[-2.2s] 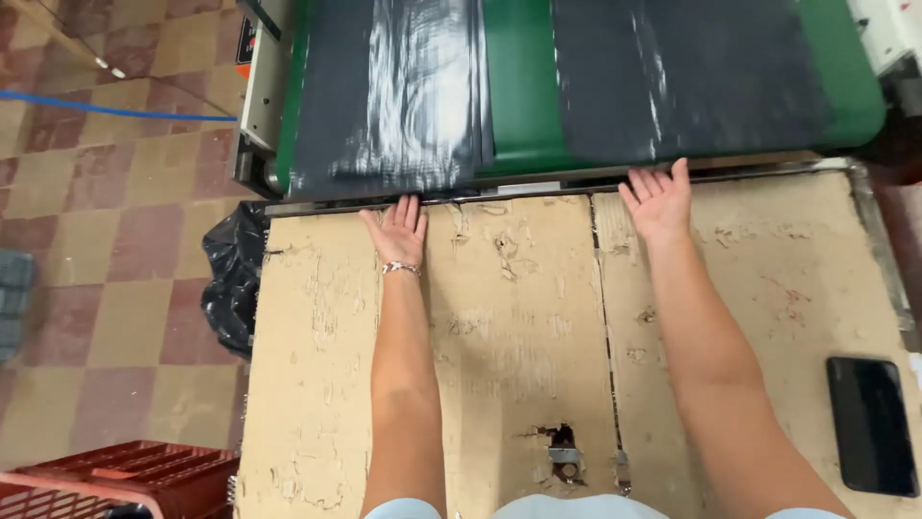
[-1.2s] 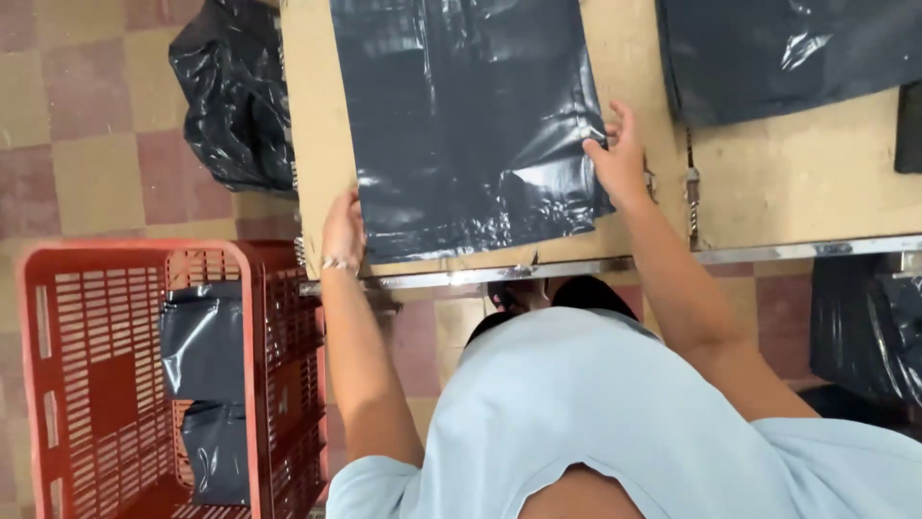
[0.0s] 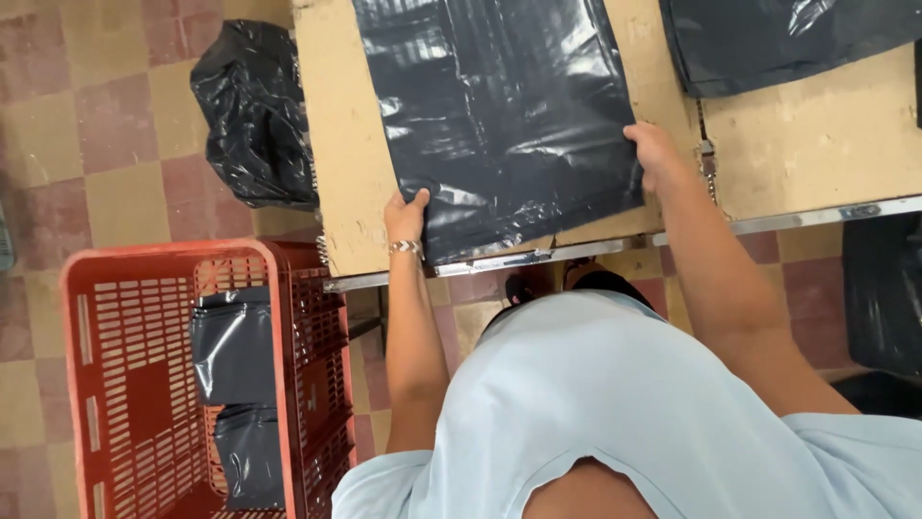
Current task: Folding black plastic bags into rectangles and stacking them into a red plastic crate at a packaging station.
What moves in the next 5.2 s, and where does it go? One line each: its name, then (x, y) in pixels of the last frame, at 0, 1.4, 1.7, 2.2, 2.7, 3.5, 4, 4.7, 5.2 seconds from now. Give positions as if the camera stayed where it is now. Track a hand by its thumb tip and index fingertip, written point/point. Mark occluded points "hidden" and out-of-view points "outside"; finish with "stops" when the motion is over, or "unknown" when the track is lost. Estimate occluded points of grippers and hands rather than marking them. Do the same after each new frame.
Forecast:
black plastic bag bundle: (501, 115) (468, 53) (469, 45) (476, 75) (478, 98) (499, 161) (504, 160) (516, 184) (522, 176)
left hand: (425, 191)/(423, 186) (361, 133)/(362, 139) (404, 205)/(403, 207) (480, 125)/(449, 103) (490, 83)/(482, 64) (386, 163)/(360, 147) (465, 186)/(421, 147) (416, 152)/(463, 200) (449, 174)/(429, 181)
right hand: (628, 128)/(617, 134) (577, 8)/(587, 12) (590, 133)/(617, 101) (565, 28)/outside outside (572, 199)/(565, 187) (507, 141)/(526, 82) (555, 248)/(545, 253) (588, 211)/(581, 216)

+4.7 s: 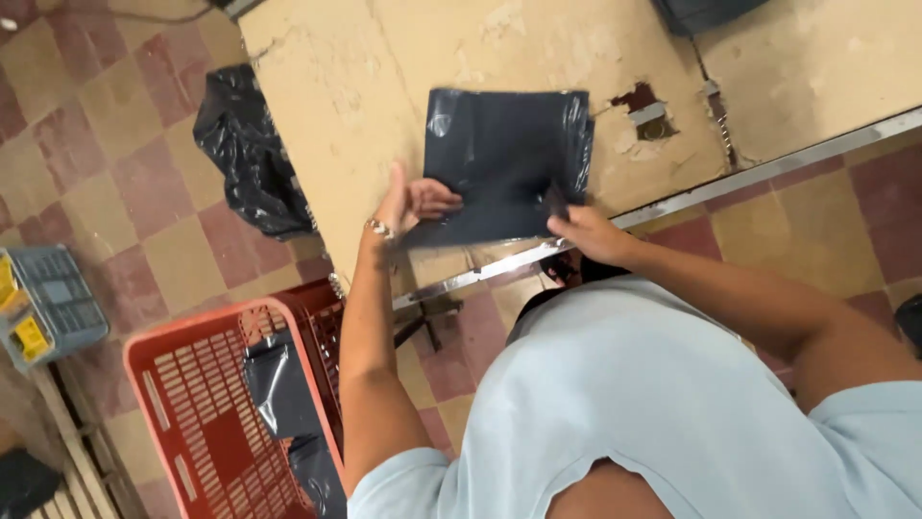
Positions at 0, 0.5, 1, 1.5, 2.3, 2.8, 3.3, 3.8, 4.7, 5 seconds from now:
black plastic bag bundle: (501, 166) (506, 156) (431, 175) stops
black plastic bag bundle: (706, 12) (706, 12) outside outside outside outside outside outside outside outside
left hand: (392, 161)/(452, 196) (435, 171)/(418, 183) (692, 49)/outside (796, 19)/outside (724, 177)/(730, 182) outside (583, 25)/(559, 44) (576, 110)/(563, 118) (713, 20)/outside outside
right hand: (558, 221)/(550, 228) (581, 178)/(577, 183) outside outside outside outside outside outside outside outside

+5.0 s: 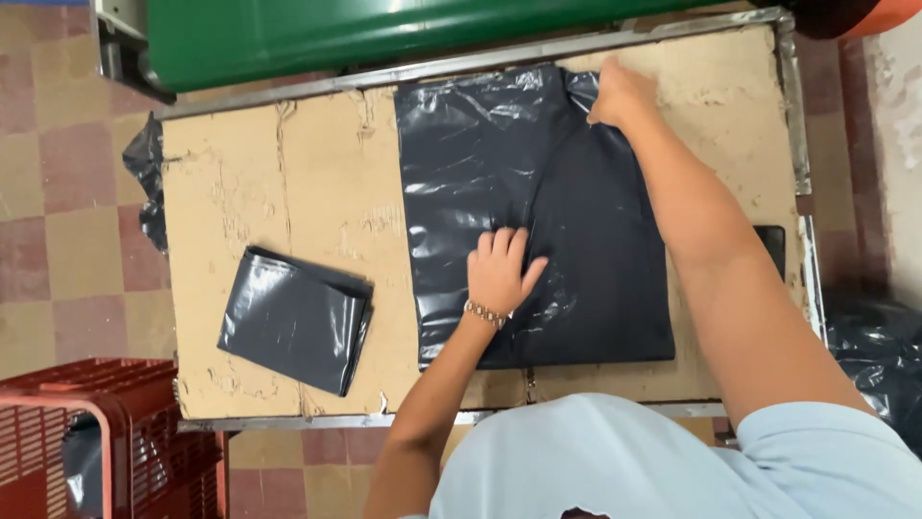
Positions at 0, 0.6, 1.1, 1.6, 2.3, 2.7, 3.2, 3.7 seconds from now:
black plastic bag bundle: (533, 223) (534, 292) (537, 296) (549, 297) (590, 308) (587, 306) (541, 351) (291, 316)
left hand: (545, 259)/(525, 234) (394, 227)/(435, 232) (526, 275)/(508, 238) (468, 385)/(459, 370) (524, 287)/(512, 280) (536, 273)/(513, 258) (430, 408)/(423, 404) (242, 292)/(218, 288)
right hand: (587, 121)/(605, 83) (628, 322)/(627, 334) (519, 282)/(528, 252) (530, 368)/(531, 325) (615, 364)/(611, 379) (620, 360)/(612, 360) (574, 348)/(576, 328) (332, 340)/(337, 334)

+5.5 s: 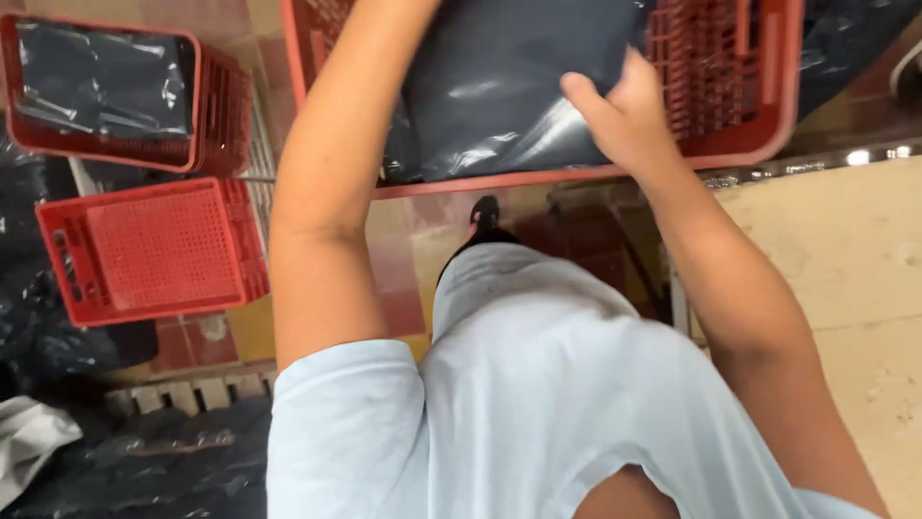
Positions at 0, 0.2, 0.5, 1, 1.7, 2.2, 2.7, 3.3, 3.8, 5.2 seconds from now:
black plastic bag bundle: (511, 87) (432, 65) (423, 82) (421, 92) (425, 76) (434, 80) (448, 127) hidden hidden hidden
right hand: (573, 84)/(579, 58) (475, 89)/(470, 70) (457, 117)/(463, 113) (462, 133)/(464, 133) (401, 170)/(383, 176) (407, 187)/(392, 187) (678, 298)/(665, 272) outside outside outside

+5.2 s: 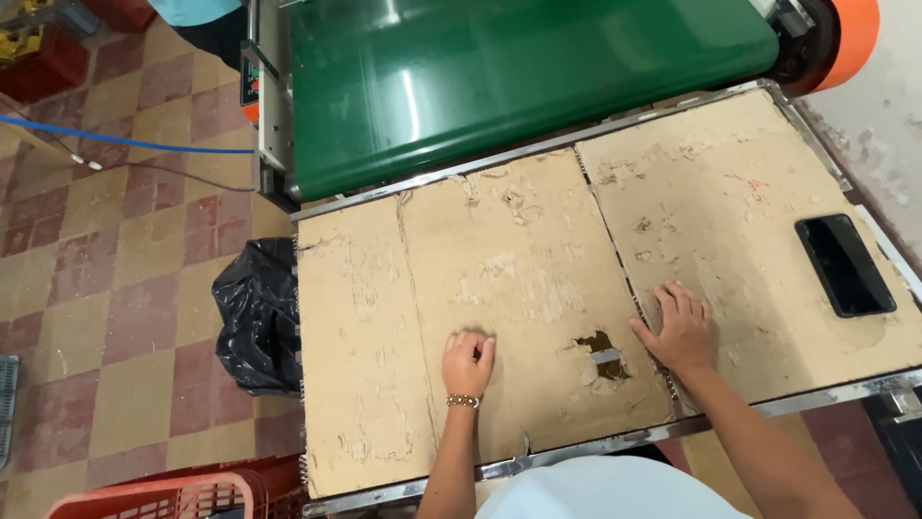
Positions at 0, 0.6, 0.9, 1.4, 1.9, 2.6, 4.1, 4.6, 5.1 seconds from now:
black plastic bag bundle: hidden hidden hidden hidden hidden hidden hidden (404, 101) (406, 191)
black plastic bag bundle: hidden hidden hidden hidden hidden hidden hidden (577, 65) (665, 118)
left hand: (491, 339)/(485, 349) (492, 340)/(485, 350) (492, 340)/(485, 350) (492, 339)/(485, 350) (493, 339)/(486, 349) (492, 338)/(485, 349) (447, 206)/(450, 216) (407, 190)/(431, 188) (403, 239)/(400, 243)
right hand: (630, 321)/(658, 290) (630, 321)/(658, 292) (631, 320)/(658, 292) (631, 321)/(657, 292) (633, 321)/(658, 293) (631, 320)/(658, 292) (650, 162)/(643, 166) (642, 117)/(622, 131) (670, 192)/(668, 195)

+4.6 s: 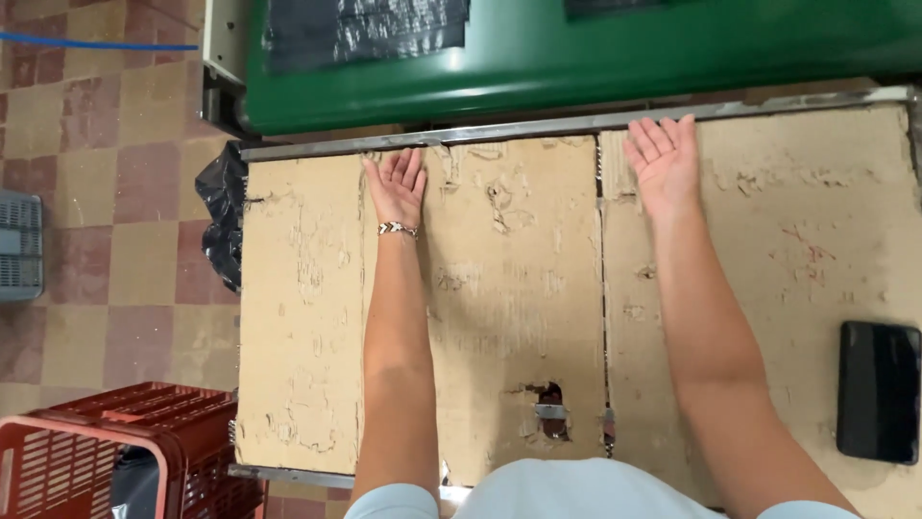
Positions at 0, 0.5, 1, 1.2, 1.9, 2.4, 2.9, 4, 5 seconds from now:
black plastic bag bundle: (367, 29) (356, 161) (363, 347) (369, 361) (361, 365) (331, 385) outside (374, 277) (388, 311)
black plastic bag bundle: (627, 7) (740, 104) (739, 232) stops
left hand: (361, 157)/(396, 154) (344, 224)/(348, 219) (367, 456)/(371, 464) (351, 429)/(348, 410) (358, 435)/(356, 439) (369, 505)/(339, 446) outside (315, 402)/(311, 400) (419, 345)/(403, 302)
right hand: (693, 114)/(664, 117) (694, 225)/(692, 226) (482, 352)/(482, 346) (477, 364)/(500, 352) (457, 393)/(479, 365) (420, 448)/(408, 423) outside (485, 365)/(513, 330) (439, 222)/(462, 190)

